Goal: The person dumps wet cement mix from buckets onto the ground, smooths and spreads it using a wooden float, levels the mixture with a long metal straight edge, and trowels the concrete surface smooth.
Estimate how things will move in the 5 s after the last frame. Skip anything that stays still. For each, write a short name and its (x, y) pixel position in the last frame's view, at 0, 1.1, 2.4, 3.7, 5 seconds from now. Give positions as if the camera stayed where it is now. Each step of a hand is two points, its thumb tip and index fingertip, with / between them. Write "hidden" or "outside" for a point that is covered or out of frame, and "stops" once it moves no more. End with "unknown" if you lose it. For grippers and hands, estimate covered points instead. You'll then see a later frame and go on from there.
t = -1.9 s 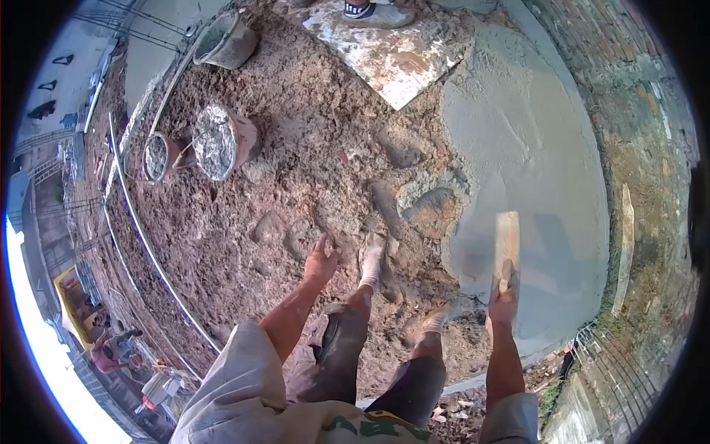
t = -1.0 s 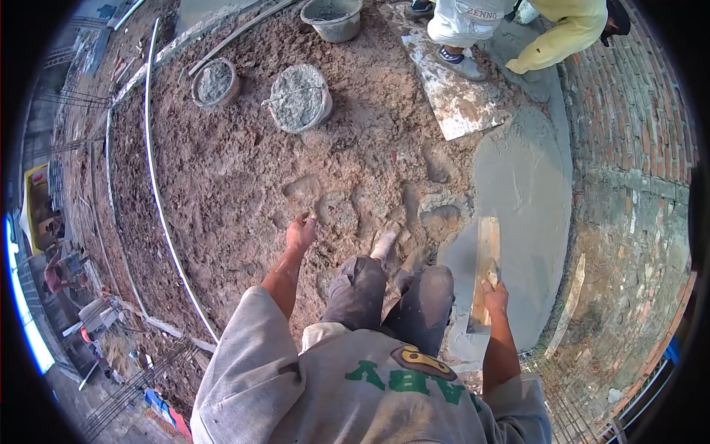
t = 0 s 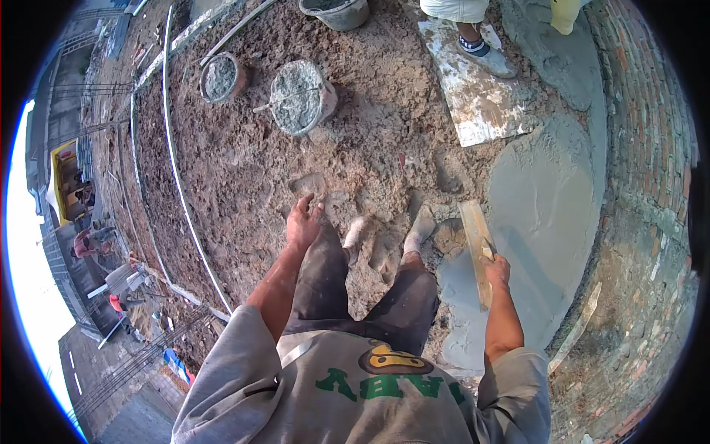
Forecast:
wooden float: (479, 253) (355, 180) (362, 193) stops
red bucket with white-stained sides: (302, 98) (302, 98) (417, 224) (442, 215) (408, 190)
left hand: (319, 205)/(310, 194) (275, 114)/(269, 107) (435, 268)/(417, 268) (461, 183)/(446, 179) (381, 136)/(378, 142)
right hand: (481, 257)/(489, 259) (352, 153)/(357, 151) (453, 285)/(444, 278) (481, 259)/(471, 252) (471, 238)/(457, 232)

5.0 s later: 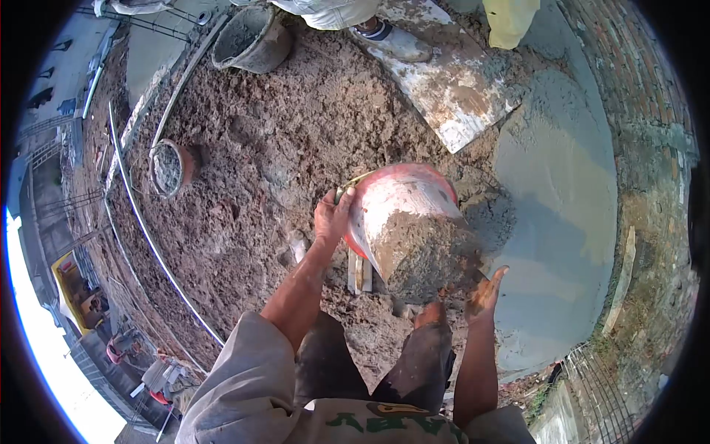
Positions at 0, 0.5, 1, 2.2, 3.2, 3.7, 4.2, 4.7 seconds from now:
red bucket with white-stained sides: (408, 228) (298, 220) (208, 252) (219, 258) (173, 263) (176, 271) (150, 277) (150, 277)
left hand: (350, 190)/(350, 196) (253, 249)/(262, 252) (175, 266)/(180, 269) (161, 278)/(167, 280) (127, 290)/(132, 291) (126, 294)/(129, 295) (122, 286)/(124, 288) (134, 266)/(138, 266)
right hand: (502, 270)/(482, 265) (421, 259)/(404, 269) (361, 240)/(373, 243) (314, 302)/(325, 308) (175, 186)/(189, 187) (150, 221)/(165, 218) (128, 179)/(141, 174) (138, 182)/(143, 185)

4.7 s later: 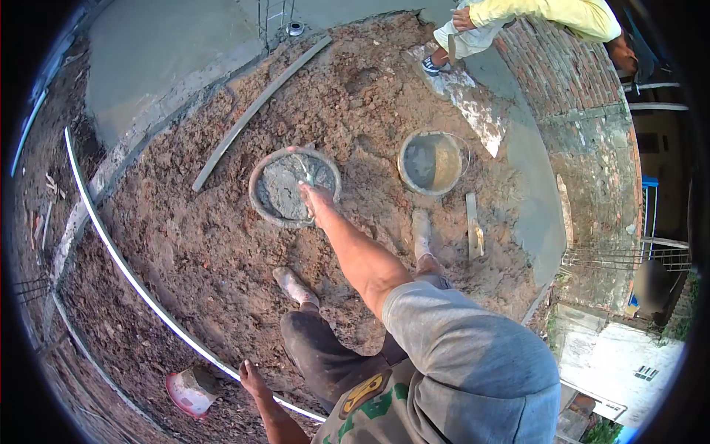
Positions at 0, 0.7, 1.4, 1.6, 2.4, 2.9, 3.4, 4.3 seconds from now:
cement-coated reddish bucket: (294, 186) (437, 238) (511, 158) (505, 148) (498, 173) stops
grey bucket: (430, 163) (430, 163) (430, 163) (430, 163) (426, 163) (254, 268) (106, 397) hidden
left hand: (245, 362)/(247, 360) (237, 284)/(237, 285) (342, 259)/(331, 262) (366, 257)/(355, 260) (336, 293)/(329, 294) (250, 406)/(255, 404) (259, 401)/(264, 398) (224, 280)/(221, 274)
right hand: (299, 187)/(302, 194) (466, 232)/(463, 246) (517, 167)/(519, 172) (507, 162)/(511, 161) (432, 157)/(434, 158) (236, 273)/(246, 271) (121, 405)/(108, 371) (443, 352)/(440, 357)

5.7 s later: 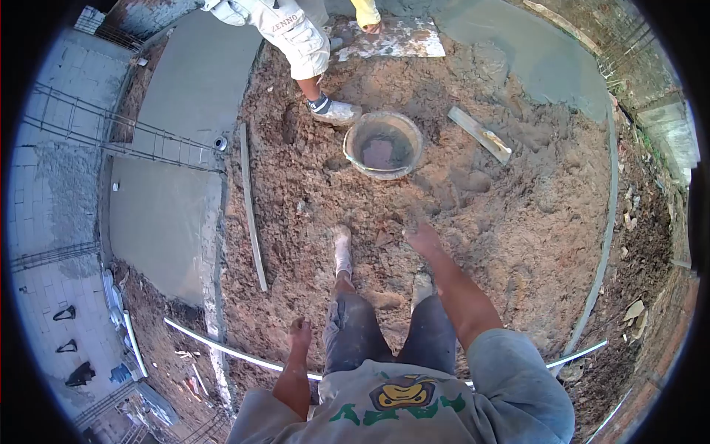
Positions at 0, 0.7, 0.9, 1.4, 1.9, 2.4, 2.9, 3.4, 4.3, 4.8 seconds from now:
cement-coated reddish bucket: (384, 144) (409, 204) (437, 304) (451, 400) outside outside hidden hidden hidden hidden
left hand: (306, 319)/(301, 318) (277, 228)/(275, 227) (302, 165)/(303, 163) (391, 287)/(392, 274) (452, 346)/(453, 332) (453, 325)/(441, 308) (455, 312)/(445, 297) (541, 304)/(527, 293) (522, 320)/(506, 309) (555, 394)/(563, 383)
right hand: (404, 230)/(419, 216) (412, 227)/(426, 224) (424, 271)/(437, 273) (453, 381)/(447, 383) outside outside outside (528, 423)/(530, 422) (550, 399)/(546, 398) (544, 395)/(543, 398)

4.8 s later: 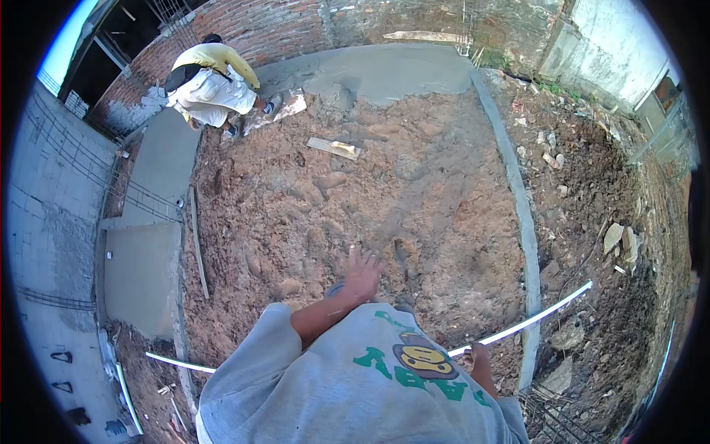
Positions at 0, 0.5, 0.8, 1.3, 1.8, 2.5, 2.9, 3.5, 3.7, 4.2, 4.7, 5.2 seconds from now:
wooden float: (334, 148) (334, 148) (334, 148) (334, 148) (334, 148) (334, 148) (334, 148) (334, 148) (334, 148) (334, 148) (319, 116) (345, 91)
left hand: (377, 278)/(381, 262) (311, 322)/(306, 316) (325, 302)/(322, 296) (361, 246)/(354, 247) (301, 238)/(293, 238) (327, 166)/(317, 168) (321, 117)/(313, 121) (322, 186)/(321, 193) (288, 142)/(288, 148) (298, 160)/(297, 168) (327, 121)/(325, 128) (343, 123)/(342, 129)
right hand: (469, 340)/(470, 344) (475, 314)/(475, 316) (472, 341)/(473, 344) (459, 359)/(461, 359) (441, 313)/(440, 316) (468, 201)/(469, 205) (469, 150)/(471, 153) (381, 121)/(387, 124) (351, 114)/(358, 117) (337, 146)/(338, 140) (331, 111)/(329, 113) (342, 86)/(350, 90)

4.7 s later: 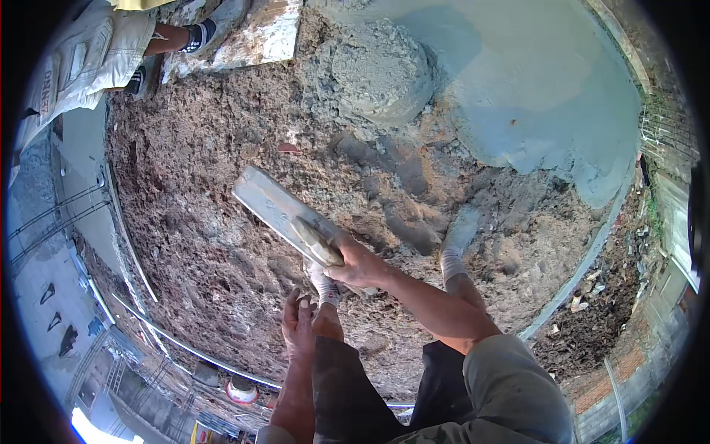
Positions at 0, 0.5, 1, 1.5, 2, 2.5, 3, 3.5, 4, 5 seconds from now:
wooden float: (291, 219) (421, 69) (491, 62) (394, 112) (464, 114) (375, 39) (379, 160) (366, 74) (414, 55) (419, 41)
left hand: (302, 302)/(297, 291) (347, 276)/(342, 270) (354, 284)/(352, 279) (375, 276)/(374, 270) (353, 294)/(354, 288) (315, 258)/(315, 249) (349, 261)/(346, 255) (349, 270)/(349, 265) (338, 233)/(337, 229) (368, 240)/(364, 238)
right hand: (324, 264)/(321, 233) (423, 65)/(438, 81) (497, 69)/(500, 73) (400, 128)/(405, 129) (479, 142)/(486, 120) (391, 39)/(395, 34) (405, 167)/(409, 160) (341, 88)/(346, 93) (399, 64)/(418, 70) (432, 44)/(438, 45)

